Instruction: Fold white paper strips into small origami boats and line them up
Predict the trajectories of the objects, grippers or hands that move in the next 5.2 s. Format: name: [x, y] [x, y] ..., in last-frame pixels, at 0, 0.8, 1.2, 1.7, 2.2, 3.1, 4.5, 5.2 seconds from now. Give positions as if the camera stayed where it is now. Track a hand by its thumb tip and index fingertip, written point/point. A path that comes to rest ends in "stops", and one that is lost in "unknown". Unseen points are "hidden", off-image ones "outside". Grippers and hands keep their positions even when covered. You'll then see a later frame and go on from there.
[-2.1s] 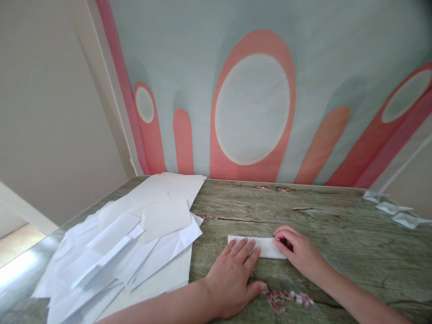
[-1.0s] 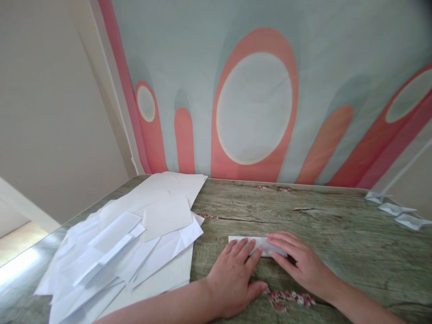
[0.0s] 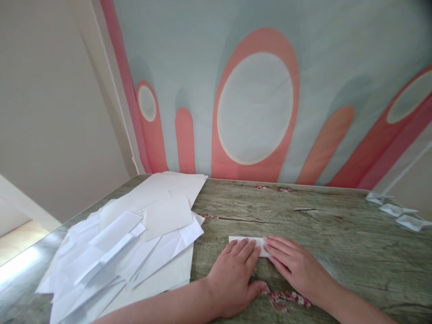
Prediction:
right hand: [273, 259]/[262, 248] [272, 259]/[261, 249] [271, 261]/[262, 248] [266, 270]/[258, 256] [265, 272]/[256, 255] [288, 262]/[282, 259] [278, 264]/[264, 252] [281, 266]/[267, 253]

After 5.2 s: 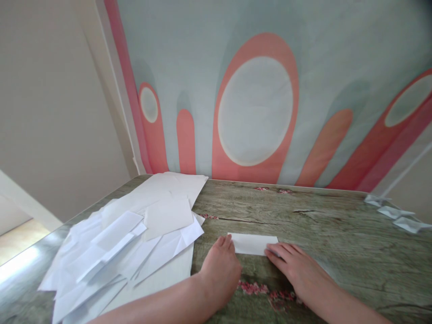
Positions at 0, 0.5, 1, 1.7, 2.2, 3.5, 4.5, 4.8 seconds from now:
white folded paper strip: [254, 244] [254, 245] [255, 245] [257, 243] [261, 247] [266, 254] [261, 261] [260, 261]
left hand: [241, 271]/[235, 253] [236, 273]/[230, 262] [235, 273]/[231, 260] [239, 250]/[235, 243] [240, 250]/[242, 238] [237, 247]/[245, 235] [246, 260]/[255, 261] [242, 261]/[253, 260]
right hand: [280, 266]/[266, 253] [292, 263]/[278, 257] [293, 256]/[280, 258] [275, 254]/[272, 237] [276, 259]/[280, 248] [275, 263]/[266, 252] [283, 253]/[269, 252] [283, 255]/[266, 249]

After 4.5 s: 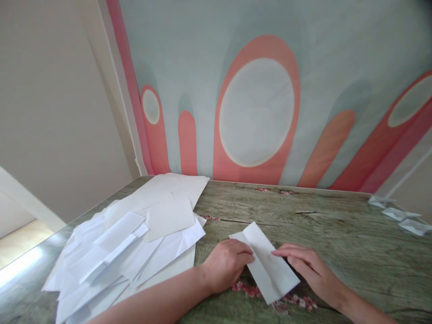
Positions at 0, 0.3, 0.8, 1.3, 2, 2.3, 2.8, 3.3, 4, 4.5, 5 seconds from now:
white folded paper strip: [263, 263] [263, 263] [262, 260] [263, 250] [264, 249] [265, 250] [265, 252] stops
left hand: [248, 262]/[257, 263] [244, 263]/[256, 262] [252, 272]/[261, 260] [255, 262]/[254, 269] [276, 306]/[277, 257] [278, 315]/[278, 264] [277, 316]/[278, 267] [275, 309]/[278, 268] [256, 274]/[269, 259] [258, 273]/[269, 258] [256, 274]/[265, 257]
right hand: [286, 255]/[271, 254] [286, 257]/[269, 251] [283, 265]/[268, 265] [279, 255]/[282, 266] [274, 247]/[281, 258] [275, 249]/[279, 257] [280, 252]/[276, 236] [278, 255]/[270, 242] [274, 274]/[263, 252] [272, 272]/[264, 257] [274, 270]/[265, 258]

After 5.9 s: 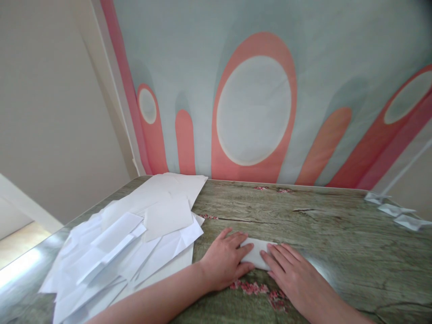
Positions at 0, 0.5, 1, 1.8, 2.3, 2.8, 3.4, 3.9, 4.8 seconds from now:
white folded paper strip: [259, 253] [259, 253] [263, 254] [262, 252] [261, 253] [260, 254] [259, 253] [258, 245] [257, 235]
left hand: [255, 269]/[256, 247] [259, 276]/[260, 251] [268, 294]/[266, 258] [268, 295]/[265, 257] [269, 295]/[266, 256] [270, 295]/[263, 259] [268, 302]/[263, 263] [263, 285]/[260, 258] [260, 272]/[258, 247]
right hand: [274, 269]/[262, 254] [274, 268]/[263, 255] [275, 269]/[268, 248] [276, 269]/[271, 235] [271, 281]/[260, 255] [268, 281]/[258, 254] [266, 286]/[258, 254] [271, 288]/[259, 252] [268, 281]/[257, 252]

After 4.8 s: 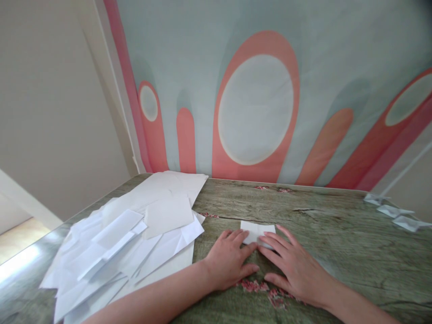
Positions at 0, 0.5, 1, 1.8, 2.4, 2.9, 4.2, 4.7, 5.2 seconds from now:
right hand: [268, 278]/[257, 250] [276, 276]/[271, 254] [273, 267]/[268, 252] [269, 265]/[262, 249] [282, 254]/[272, 252] [288, 257]/[271, 252] [281, 260]/[270, 256] [281, 260]/[268, 252] [275, 249]/[271, 252]

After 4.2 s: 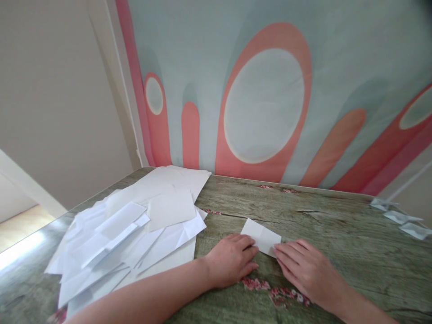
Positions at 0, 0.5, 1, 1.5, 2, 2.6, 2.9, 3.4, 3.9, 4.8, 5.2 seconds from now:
right hand: [283, 260]/[272, 255] [283, 260]/[270, 251] [277, 249]/[273, 251] [268, 236]/[270, 244] [267, 234]/[270, 240] [266, 234]/[272, 240] [266, 234]/[271, 240] [265, 234]/[271, 240] [265, 234]/[269, 235] [263, 238]/[267, 234] [266, 238]/[268, 222]

